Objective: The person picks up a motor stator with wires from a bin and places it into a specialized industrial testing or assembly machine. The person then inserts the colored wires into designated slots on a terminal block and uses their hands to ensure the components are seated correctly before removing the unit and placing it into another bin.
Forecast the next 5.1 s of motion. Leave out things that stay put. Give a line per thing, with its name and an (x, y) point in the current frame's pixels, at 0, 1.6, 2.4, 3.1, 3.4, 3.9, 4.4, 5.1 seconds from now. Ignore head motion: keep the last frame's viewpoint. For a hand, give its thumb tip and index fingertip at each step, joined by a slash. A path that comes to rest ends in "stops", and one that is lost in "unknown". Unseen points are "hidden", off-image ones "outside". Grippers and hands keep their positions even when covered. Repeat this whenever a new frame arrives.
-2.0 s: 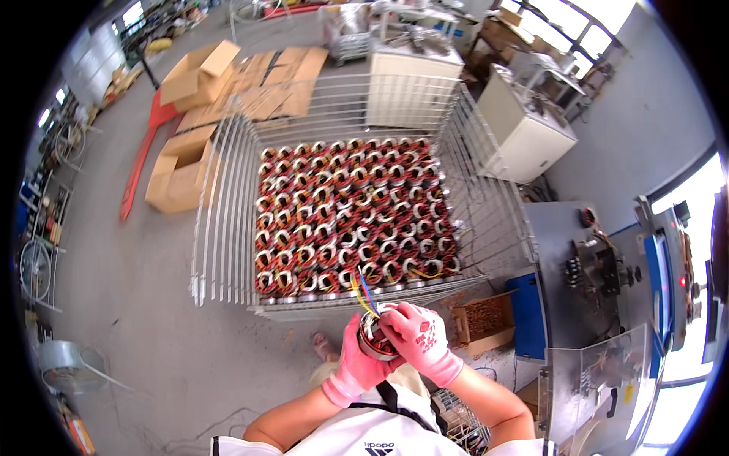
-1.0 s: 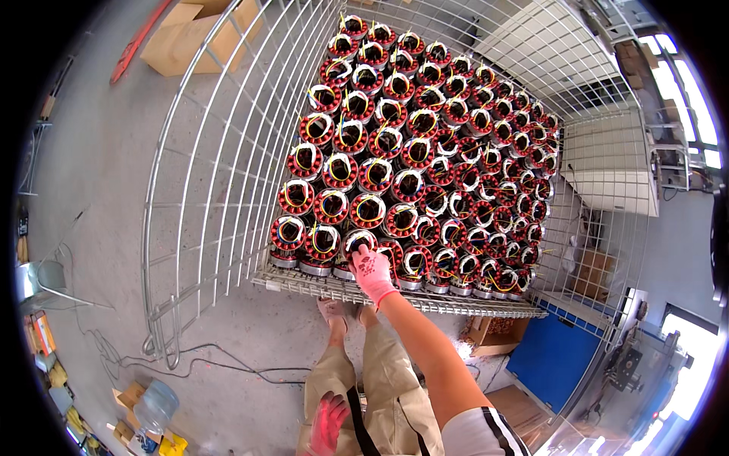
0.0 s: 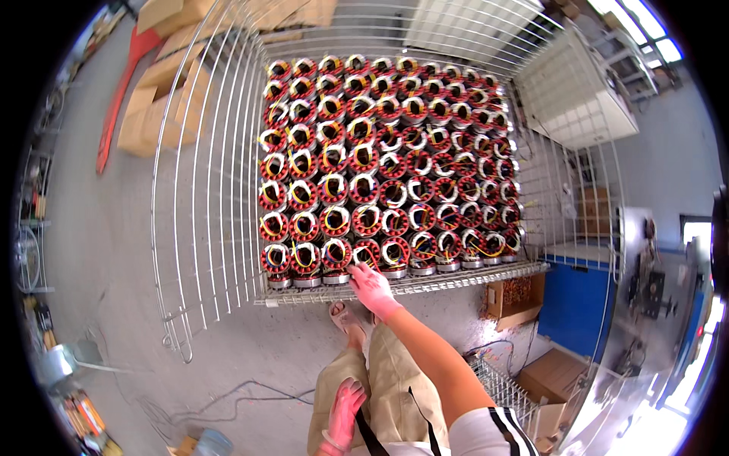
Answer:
red motor stator with colored wires: hidden hidden (580, 425) (614, 399) (615, 382) (641, 328) (651, 299) (649, 306)
left hand: (350, 394)/(354, 380) (519, 416)/(539, 405) (600, 412)/(583, 418) (661, 297)/(654, 315) (623, 311)/(617, 304) (666, 282)/(659, 281) (660, 268)/(657, 268) (650, 254)/(640, 252)
right hand: (351, 280)/(350, 269) (470, 407)/(472, 402) (590, 443)/(592, 433) (626, 399)/(617, 392) (626, 382)/(620, 378) (649, 325)/(643, 327) (648, 300)/(649, 302) (656, 305)/(655, 300)

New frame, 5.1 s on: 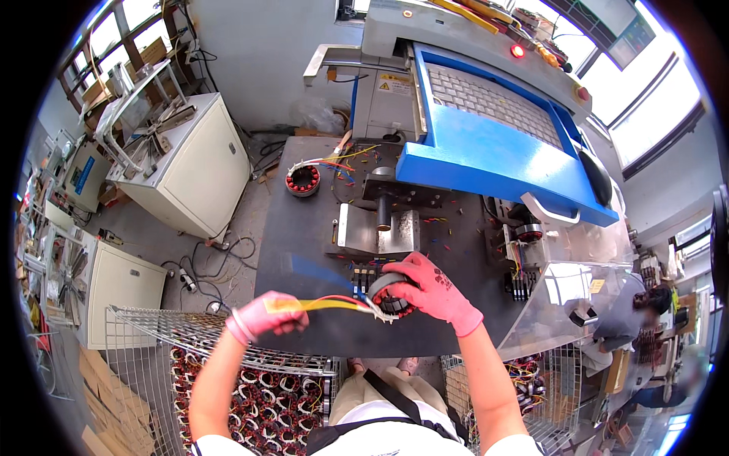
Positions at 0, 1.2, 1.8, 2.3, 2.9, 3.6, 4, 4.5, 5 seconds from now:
red motor stator with colored wires: (392, 295) (380, 214) stops
left hand: (302, 311)/(301, 322) (355, 279)/(355, 295) (374, 319)/(367, 295) (368, 322)/(363, 300) (301, 227)/(300, 220) (366, 323)/(360, 296) (363, 323)/(358, 299) (312, 264)/(324, 255) (362, 322)/(355, 297)
right hand: (393, 290)/(390, 269) (376, 216)/(383, 197) (370, 266)/(375, 268) (368, 261)/(369, 259) (365, 258)/(365, 258) (369, 263)/(372, 262) (367, 263)/(371, 261) (347, 259)/(341, 271) (368, 267)/(370, 265)

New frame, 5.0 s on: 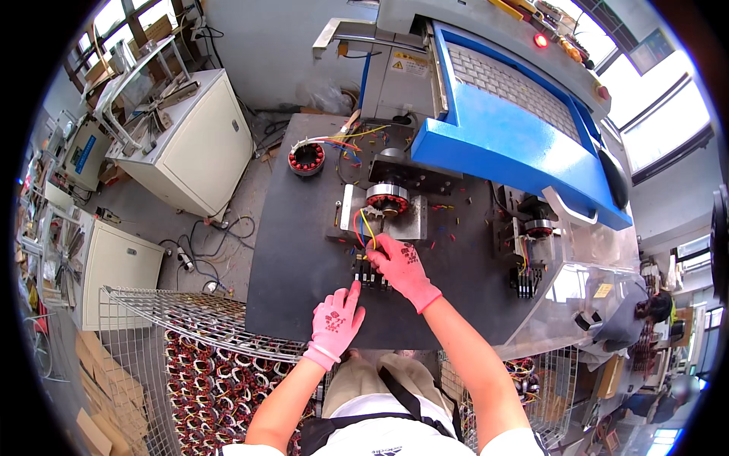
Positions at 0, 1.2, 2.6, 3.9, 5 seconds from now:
red motor stator with colored wires: (538, 228) (538, 228) (538, 228) outside (304, 451)
clear sliding safety cover with yellow label: (569, 299) (520, 266) (405, 291) stops
left hand: (361, 310)/(355, 284) (351, 339)/(341, 330) (516, 318)/(513, 293) outside/(451, 432) outside
right hand: (370, 252)/(372, 250) (587, 325)/(570, 323) (511, 277)/(514, 255) (459, 441)/(450, 433) (320, 453)/(314, 448)

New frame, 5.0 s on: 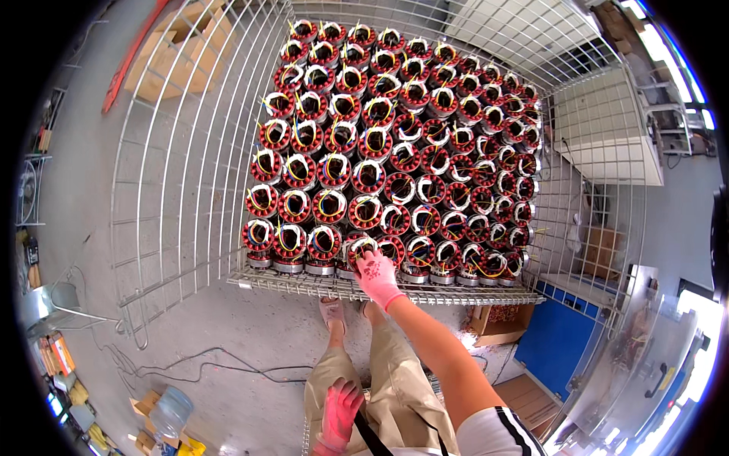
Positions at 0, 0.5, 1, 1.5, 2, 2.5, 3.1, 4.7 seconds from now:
red motor stator with colored wires: hidden hidden hidden hidden hidden hidden (430, 441) outside
left hand: (338, 393)/(350, 381) (330, 387)/(345, 374) (329, 387)/(342, 373) (336, 390)/(348, 376) (445, 422)/(445, 404) (478, 438)/(498, 431) (476, 437)/(500, 431) (568, 411)/(564, 402)
right hand: (357, 275)/(362, 265) (347, 264)/(357, 256) (344, 261)/(356, 254) (366, 283)/(370, 272) outside/(435, 455) (422, 445)/(414, 441) (428, 435)/(424, 436) outside

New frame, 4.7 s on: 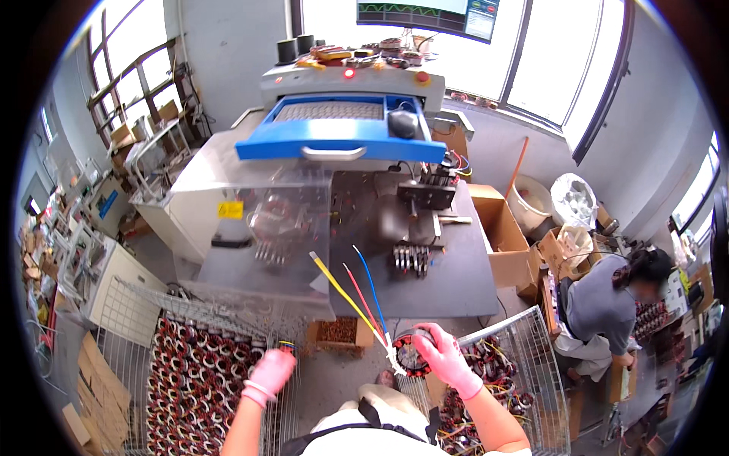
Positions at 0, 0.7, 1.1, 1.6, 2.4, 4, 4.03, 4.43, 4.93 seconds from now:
red motor stator with colored wires: (411, 355) (425, 225) (415, 203) stops
left hand: (293, 356)/(291, 358) (381, 274)/(381, 269) (392, 259)/(392, 252) (415, 284)/(411, 273) (399, 263)/(392, 253) (367, 209)/(371, 208) (381, 218)/(386, 215) (406, 297)/(400, 275) (402, 300)/(399, 279)
right hand: (418, 341)/(421, 331) (415, 241)/(421, 225) (410, 217)/(414, 203) (402, 243)/(402, 250) (407, 248)/(409, 247) (401, 237)/(397, 244) (399, 235)/(394, 242) (406, 246)/(409, 247) (400, 251)/(405, 249)

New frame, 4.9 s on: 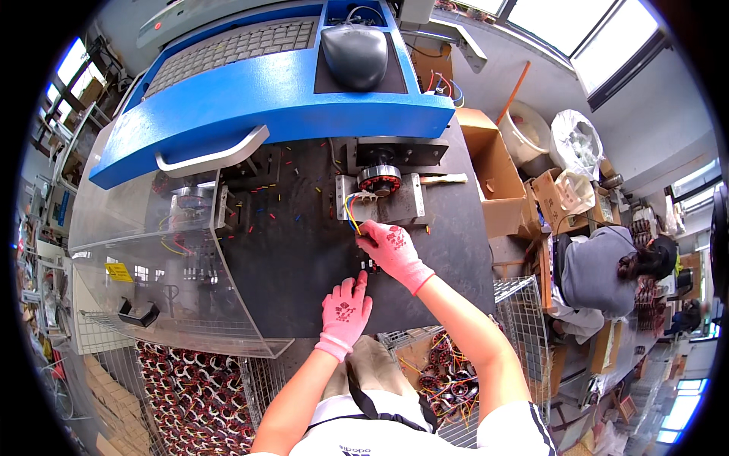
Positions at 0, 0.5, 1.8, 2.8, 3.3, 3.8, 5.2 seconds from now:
clear sliding safety cover with yellow label: (160, 270) (160, 270) (242, 301) (330, 290) hidden hidden hidden
left hand: (368, 301)/(361, 274) (370, 338)/(361, 310) (258, 357)/(244, 341) (214, 289)/(206, 273) (233, 280)/(219, 261) (179, 337)/(184, 321) unknown
right hand: (358, 241)/(365, 235) (398, 190)/(400, 164) (449, 295)/(441, 287) (182, 262)/(180, 229) (217, 190)/(230, 163) (173, 302)/(171, 281) unknown

